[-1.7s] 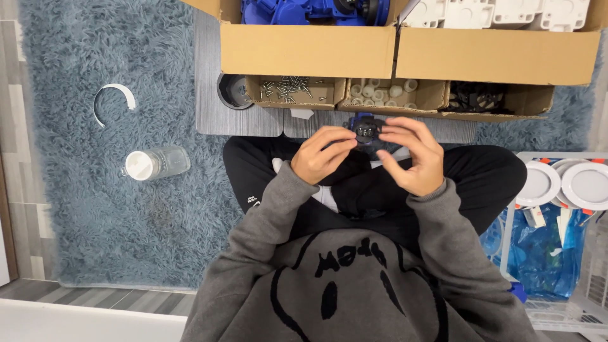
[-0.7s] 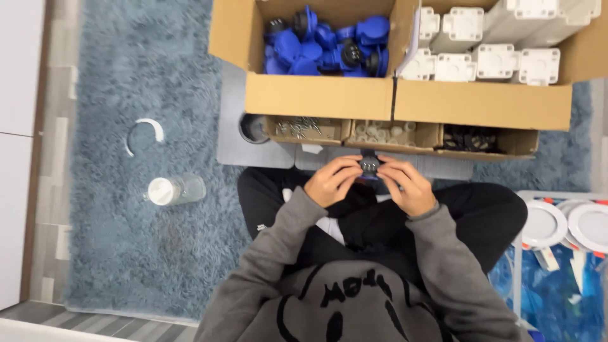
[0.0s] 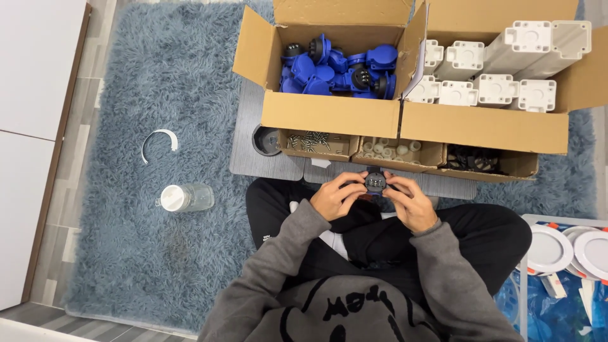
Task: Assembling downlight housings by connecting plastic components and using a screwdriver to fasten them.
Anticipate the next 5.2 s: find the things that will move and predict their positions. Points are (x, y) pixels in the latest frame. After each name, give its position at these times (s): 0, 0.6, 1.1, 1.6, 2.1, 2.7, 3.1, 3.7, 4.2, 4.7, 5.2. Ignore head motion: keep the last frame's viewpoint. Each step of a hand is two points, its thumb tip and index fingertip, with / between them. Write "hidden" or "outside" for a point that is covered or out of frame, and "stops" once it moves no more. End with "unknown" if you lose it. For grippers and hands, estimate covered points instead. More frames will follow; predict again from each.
blue socket cover with black core: (375, 181) (371, 180) (369, 182) (369, 180) (367, 178) (355, 185) (346, 191) (343, 193) (360, 201) (368, 211) (370, 217)
white square plastic housing: (530, 37) hidden hidden hidden hidden (529, 27) (526, 89) (388, 206) (376, 213) (389, 217) (392, 220)
left hand: (364, 189)/(367, 189) (368, 198)/(360, 180) (369, 194)/(359, 170) (370, 192)/(361, 167) (370, 190)/(363, 161) (361, 201)/(352, 172) (337, 187)/(347, 171) (332, 182)/(342, 171) (374, 215)/(366, 185) (382, 230)/(384, 202) (386, 238)/(386, 212)
right hand: (388, 190)/(381, 188) (386, 195)/(380, 193) (380, 193)/(377, 192) (380, 191)/(377, 191) (415, 163)/(413, 162) (536, 46)/(525, 12) (498, 112)/(546, 69) (374, 227)/(391, 186) (359, 227)/(374, 195) (365, 225)/(381, 195) (371, 223)/(381, 196)

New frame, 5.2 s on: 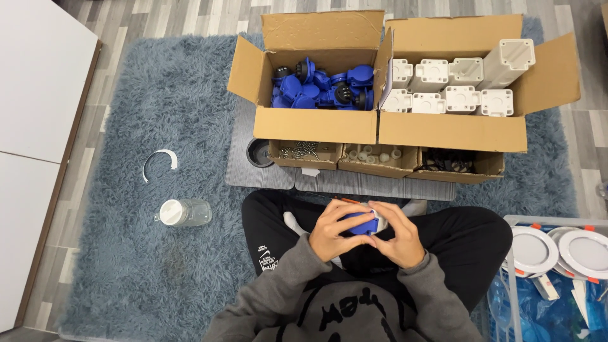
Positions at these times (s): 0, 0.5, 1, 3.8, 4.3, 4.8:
white square plastic housing: (379, 222) (380, 223) (379, 214) (366, 217) (362, 216) (360, 214)
left hand: (376, 242)/(374, 216) (369, 233)/(370, 211) (371, 232)/(366, 204) (369, 246)/(367, 202) (366, 243)/(363, 201) (364, 240)/(361, 199)
right hand: (364, 230)/(370, 204) (367, 228)/(372, 203) (364, 226)/(370, 200) (553, 262)/(549, 231) (458, 216)/(462, 194) outside/(170, 336)

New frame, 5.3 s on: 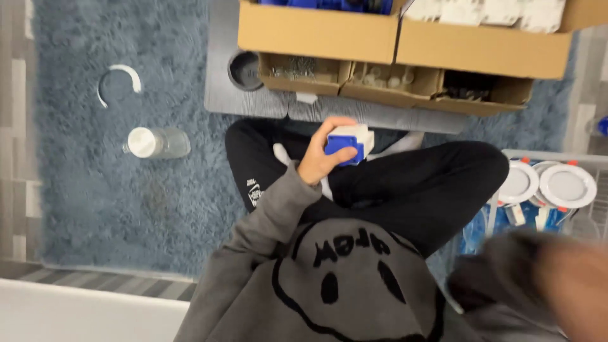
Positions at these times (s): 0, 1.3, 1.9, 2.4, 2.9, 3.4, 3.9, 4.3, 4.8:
blue socket cover with black core: (343, 149) (332, 156) (332, 161) (330, 160) (334, 163) (342, 166) (358, 179) (349, 188) (350, 159)
white square plastic housing: (354, 137) (345, 146) (347, 154) (345, 151) (345, 152) (348, 154) (357, 165) (356, 172) (352, 178)
left hand: (354, 157)/(352, 127) (350, 158)/(347, 133) (345, 158)/(346, 138) (343, 156)/(344, 136) (353, 165)/(352, 140) (363, 180)/(359, 145) (372, 187)/(368, 157) (361, 189)/(372, 170) (352, 188)/(360, 186)
right hand: (452, 256)/(458, 246) (365, 85)/(377, 90) (366, 80)/(372, 86) (365, 157)/(366, 148) (364, 167)/(364, 155) (364, 166)/(365, 160) (374, 148)/(363, 161) (363, 143)/(348, 161) (348, 160)/(354, 177)

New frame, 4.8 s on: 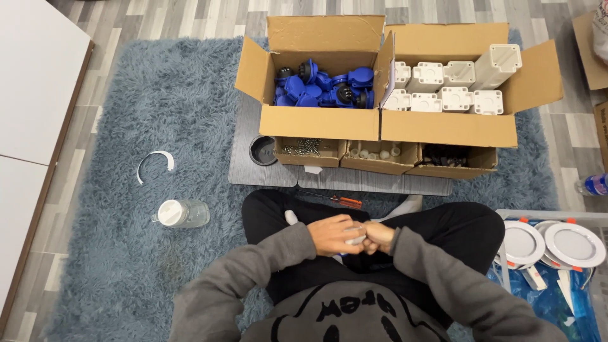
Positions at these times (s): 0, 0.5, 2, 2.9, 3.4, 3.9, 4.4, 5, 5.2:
blue socket cover with black core: (351, 218) (348, 187) (362, 178) stops
white square plastic housing: (356, 238) (351, 199) (359, 187) stops
orange-handled screwdriver: (342, 200) hidden (359, 142) (405, 138) (428, 177) (443, 199) (433, 225) (438, 240) (441, 242)
small metal screw: hidden hidden hidden (330, 140) (335, 174) (342, 187) (351, 220) (371, 239) (373, 241)
left hand: (356, 246)/(362, 243) (367, 207)/(351, 175) (367, 191)/(354, 165) (339, 181)/(327, 159) (335, 181)/(333, 170) (340, 191)/(341, 182) (348, 223)/(353, 216) (368, 237)/(372, 232) (371, 237)/(373, 223)
right hand: (351, 223)/(358, 239) (346, 200)/(346, 201) (366, 158)/(381, 145) (437, 147)/(465, 139) (451, 176)/(486, 166) (462, 195)/(496, 182) (436, 218)/(458, 184) (435, 223)/(461, 183) (438, 222)/(469, 183)

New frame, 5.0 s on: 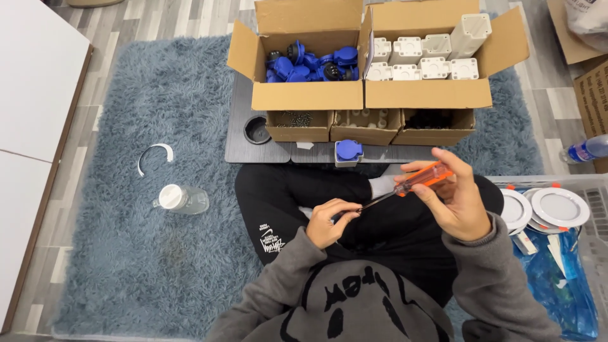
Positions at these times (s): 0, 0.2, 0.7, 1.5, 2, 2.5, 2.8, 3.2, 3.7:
blue socket cover with black core: (349, 149) (349, 149) (349, 149) (354, 167) (360, 155) (364, 161) stops
white square plastic housing: (347, 161) (347, 161) (347, 161) (351, 178) (359, 165) (363, 171) (362, 174) stops
orange-handled screwdriver: (409, 185) (412, 186) (425, 170) (418, 115) (388, 119) (382, 121) stops
small metal screw: (359, 210) (362, 213) (370, 198) (366, 150) (363, 153) hidden hidden hidden hidden
left hand: (358, 212)/(362, 207) (362, 213)/(363, 199) (318, 166)/(322, 164) (332, 178)/(339, 177) (362, 183)/(354, 163) (372, 175)/(362, 166) stops
right hand: (417, 186)/(437, 144) (420, 185)/(444, 142) (438, 167)/(465, 131) (425, 103)/(453, 71) (386, 117)/(398, 82) (373, 123)/(378, 85) (358, 119)/(375, 88) (393, 126)/(371, 79) (358, 126)/(370, 92)

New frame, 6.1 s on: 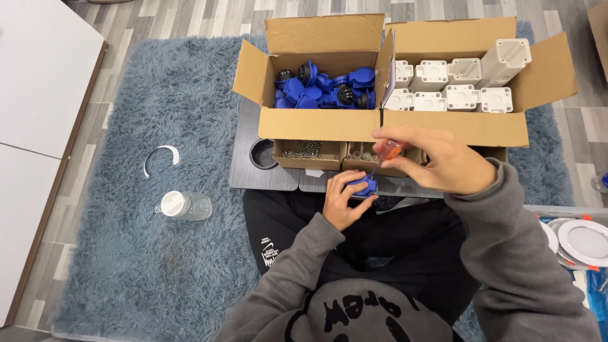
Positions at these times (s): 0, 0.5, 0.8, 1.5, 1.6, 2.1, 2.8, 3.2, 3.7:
right hand: (385, 165)/(373, 132) (397, 168)/(376, 138) (382, 165)/(379, 132) (381, 161)/(378, 132) (374, 154)/(379, 128) (396, 163)/(374, 121) (374, 163)/(377, 128) (395, 173)/(384, 139) (385, 174)/(384, 132)

